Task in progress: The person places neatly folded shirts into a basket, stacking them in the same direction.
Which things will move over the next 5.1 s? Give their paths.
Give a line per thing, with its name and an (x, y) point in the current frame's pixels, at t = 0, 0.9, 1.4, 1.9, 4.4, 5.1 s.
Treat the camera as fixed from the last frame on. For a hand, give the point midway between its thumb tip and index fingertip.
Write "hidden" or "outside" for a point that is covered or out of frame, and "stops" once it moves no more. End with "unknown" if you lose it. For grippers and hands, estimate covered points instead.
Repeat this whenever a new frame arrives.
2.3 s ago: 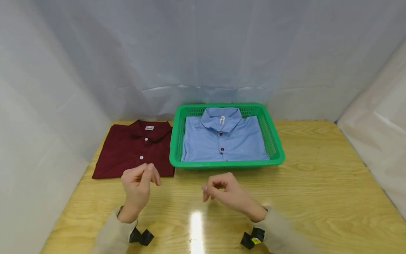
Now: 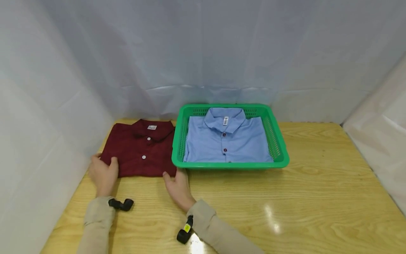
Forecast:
folded maroon shirt: (141, 150) (138, 165) (140, 179) (138, 186) (123, 223) (137, 218)
left hand: (105, 155) (103, 168) (105, 183) unknown
right hand: (167, 161) (170, 179) (172, 187) (176, 184) (157, 202) (172, 189)

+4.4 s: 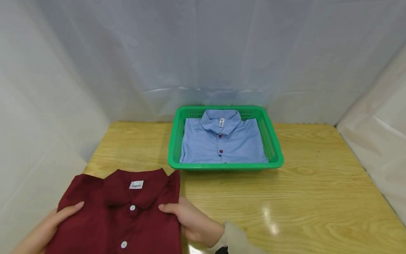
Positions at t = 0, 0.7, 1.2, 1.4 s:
folded maroon shirt: (118, 224) (132, 219) (151, 205) (159, 201)
right hand: (152, 203) (167, 190) (186, 179) (193, 174)

